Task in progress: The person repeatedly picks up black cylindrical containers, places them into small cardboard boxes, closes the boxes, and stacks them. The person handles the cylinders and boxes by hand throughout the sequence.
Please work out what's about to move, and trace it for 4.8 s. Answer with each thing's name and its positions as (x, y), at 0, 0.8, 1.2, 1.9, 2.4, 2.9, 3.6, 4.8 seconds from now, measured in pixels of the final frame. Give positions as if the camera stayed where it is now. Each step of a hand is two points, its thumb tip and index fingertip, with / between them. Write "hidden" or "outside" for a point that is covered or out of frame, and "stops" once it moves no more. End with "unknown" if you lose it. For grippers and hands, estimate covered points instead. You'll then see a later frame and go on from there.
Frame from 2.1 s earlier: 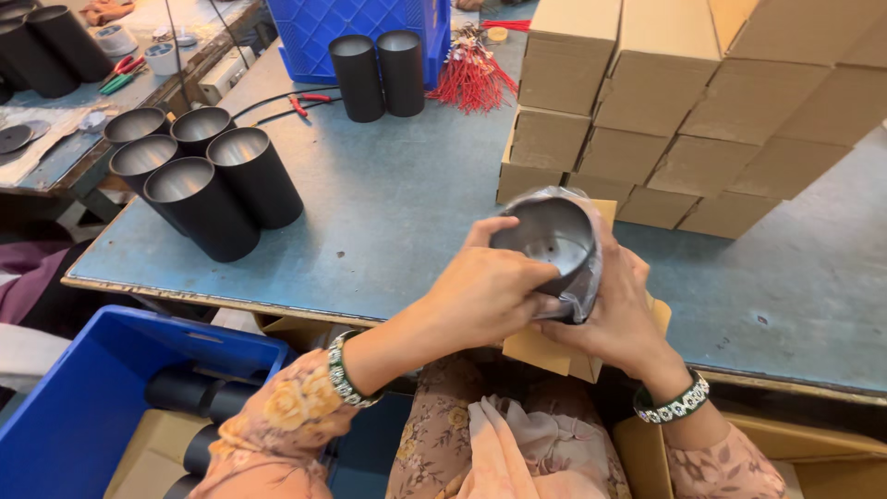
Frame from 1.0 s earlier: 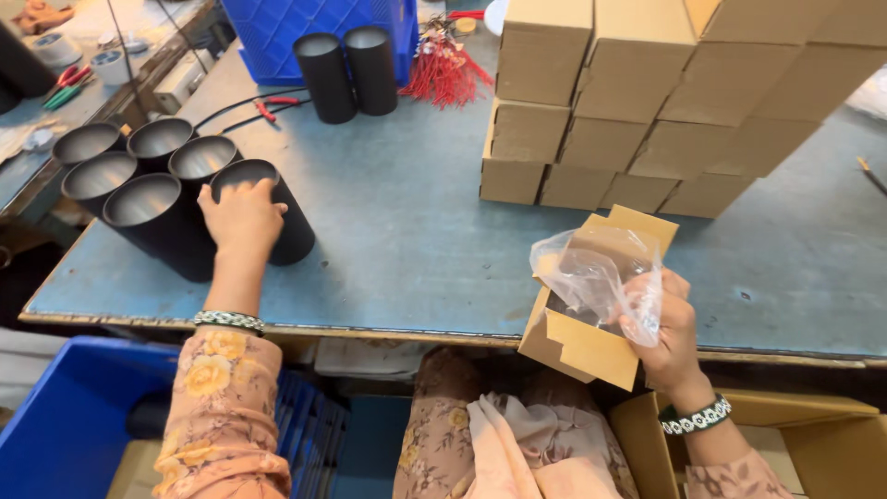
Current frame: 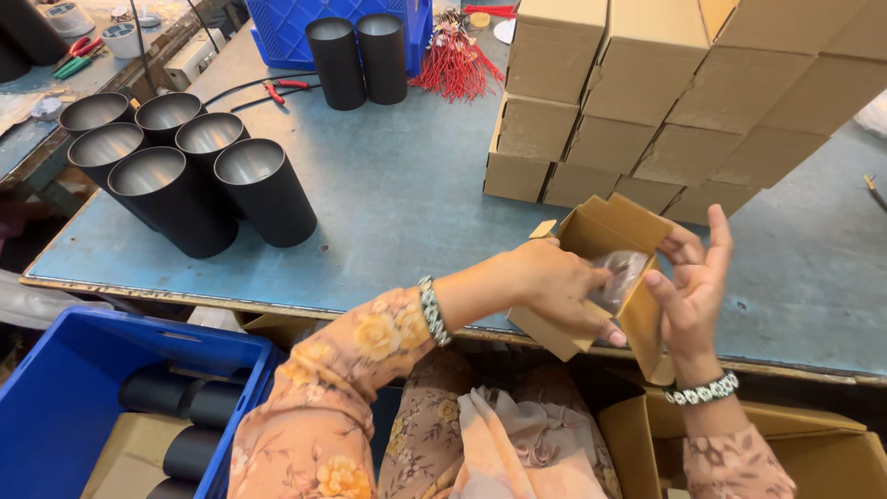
small cardboard box: (596, 284) (575, 295) (595, 291) (575, 280) (571, 286) (564, 286) (570, 290) outside
clear plastic bag: (619, 274) (582, 244) hidden hidden hidden hidden hidden hidden
left hand: (620, 346)/(600, 287) (595, 267)/(590, 230) (595, 267)/(599, 256) (512, 252)/(517, 238) (533, 245)/(539, 238) (536, 245)/(535, 240) (551, 250)/(544, 235) (480, 255)/(484, 255)
right hand: (646, 272)/(698, 204) (647, 278)/(649, 241) (750, 322)/(738, 296) (553, 259)/(552, 252) (539, 275)/(532, 205) (533, 304)/(543, 190) (537, 305)/(536, 204) (606, 62)/outside

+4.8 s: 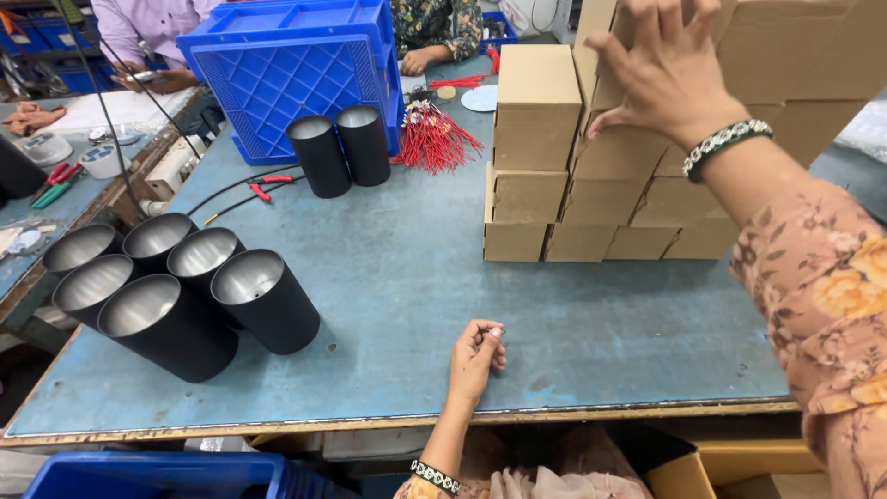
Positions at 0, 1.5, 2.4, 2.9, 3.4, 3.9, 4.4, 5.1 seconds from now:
small cardboard box: hidden hidden outside outside outside (658, 419) (589, 339) (574, 350)
left hand: (496, 332)/(499, 331) (552, 380)/(548, 381) (539, 378)/(534, 380) (541, 380)/(540, 380) (567, 400)/(559, 389) outside/(529, 370) (582, 385)/(524, 296) (559, 357)/(530, 343)
right hand: (593, 138)/(604, 49) (672, 472)/(700, 449) outside outside/(739, 491) outside (595, 452)/(541, 418) (712, 294)/(694, 270) (552, 321)/(557, 274)

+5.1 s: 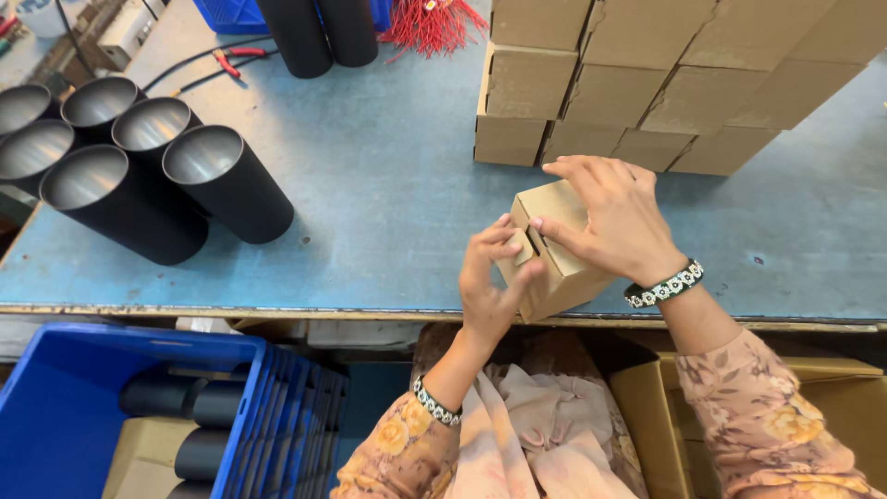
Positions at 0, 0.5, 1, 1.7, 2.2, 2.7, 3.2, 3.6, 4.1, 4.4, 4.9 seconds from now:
small cardboard box: (561, 256) (567, 253) (581, 256) (596, 258) (589, 260) (577, 259) (579, 270) (585, 266) (573, 274) (570, 277) (575, 283)
black metal cylinder: hidden hidden (550, 240) (565, 237) (578, 231) (574, 231) (584, 232) (590, 232) (568, 258) (574, 257) (574, 249)
clear plastic bag: hidden hidden hidden hidden (590, 227) (587, 229) (601, 234) (623, 240) (605, 256) (605, 254) (615, 246)
left hand: (544, 264)/(514, 247) (532, 263)/(501, 241) (532, 269)/(500, 251) (565, 225)/(563, 182) (557, 178)/(558, 152) (524, 195)/(550, 191) (557, 243)/(563, 241) (607, 272)/(588, 266) (568, 258)/(543, 246) (547, 293)/(605, 227) (591, 247)/(595, 242)
right hand: (541, 224)/(554, 172) (540, 230)/(558, 181) (634, 148)/(594, 136) (702, 189)/(698, 163) (626, 279)/(646, 232) (574, 323)/(609, 290) (620, 260)/(624, 242) (630, 275)/(636, 275) (634, 271)/(647, 271) (636, 273)/(643, 270) (638, 295)/(668, 260)

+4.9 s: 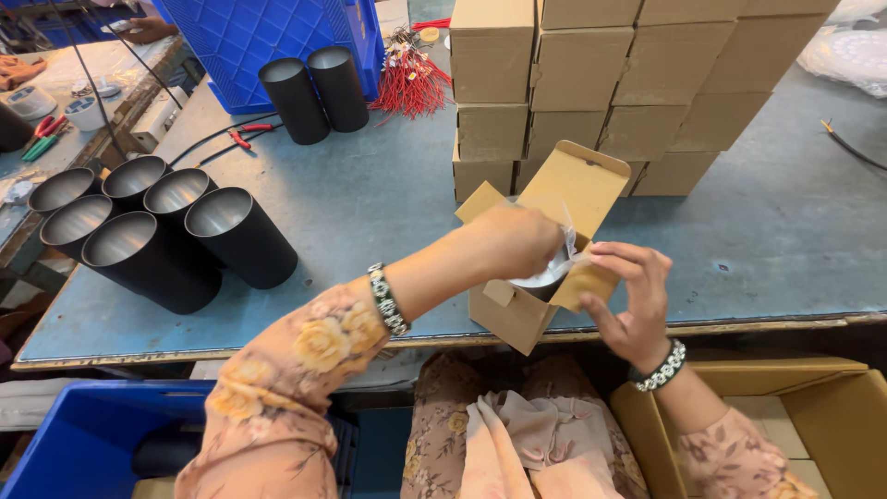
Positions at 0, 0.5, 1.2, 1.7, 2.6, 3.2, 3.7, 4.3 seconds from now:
small cardboard box: (529, 288) (535, 290) (527, 291) (540, 269) (551, 273) (558, 266) (523, 266) (532, 257)
black metal cylinder: (541, 266) (533, 262) (533, 191) (349, 103) (243, 166) (268, 185) stops
clear plastic bag: (559, 254) (558, 256) (528, 236) (519, 213) (576, 204) (575, 260) (539, 244) hidden
left hand: (541, 257)/(546, 253) (526, 292)/(523, 284) (505, 182)/(501, 171) (248, 62)/(247, 55) (331, 168)/(280, 120) (542, 271)/(547, 271) (461, 184)/(455, 154) (544, 296)/(518, 236)
right hand: (579, 291)/(598, 259) (510, 329)/(525, 297) (513, 313)/(538, 313) (521, 314)/(544, 285) (538, 321)/(553, 298) (539, 318)/(555, 298) (522, 300)/(550, 258) (526, 300)/(562, 236)

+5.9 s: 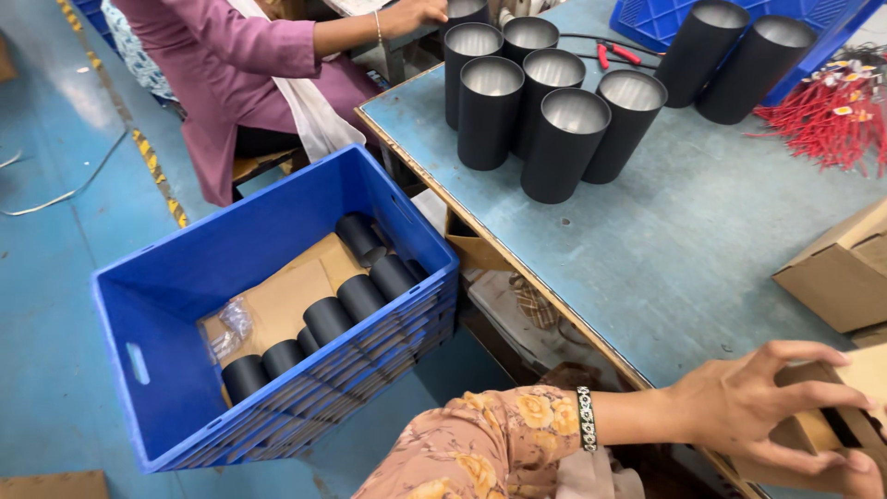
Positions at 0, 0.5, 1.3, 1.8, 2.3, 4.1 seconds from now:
small cardboard box: (838, 423) (819, 420) (857, 412) (866, 425) (868, 429) outside
left hand: (830, 465)/(833, 411) (829, 462)/(831, 411) (811, 417)/(812, 378) (825, 426)/(816, 383) (831, 412)/(815, 381) (682, 305)/(681, 307)

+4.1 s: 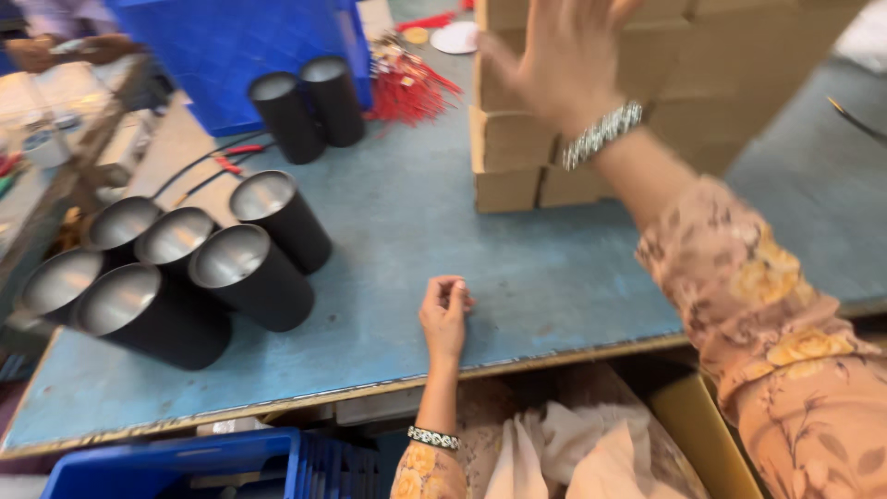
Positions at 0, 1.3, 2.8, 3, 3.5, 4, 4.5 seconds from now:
small cardboard box: hidden (724, 488) (624, 284) (596, 278) (578, 293) (579, 289) (581, 282)
left hand: (457, 283)/(459, 282) (465, 280)/(466, 278) (657, 346)/(532, 268) (615, 317)/(539, 242) (597, 327)/(522, 286) (539, 299)/(508, 287) (538, 298)/(514, 290)
right hand: (487, 91)/(544, 16) outside/(712, 462) (713, 318)/(665, 258) (720, 291)/(697, 233) (575, 281)/(581, 229) (539, 278)/(543, 227) (551, 261)/(544, 220)

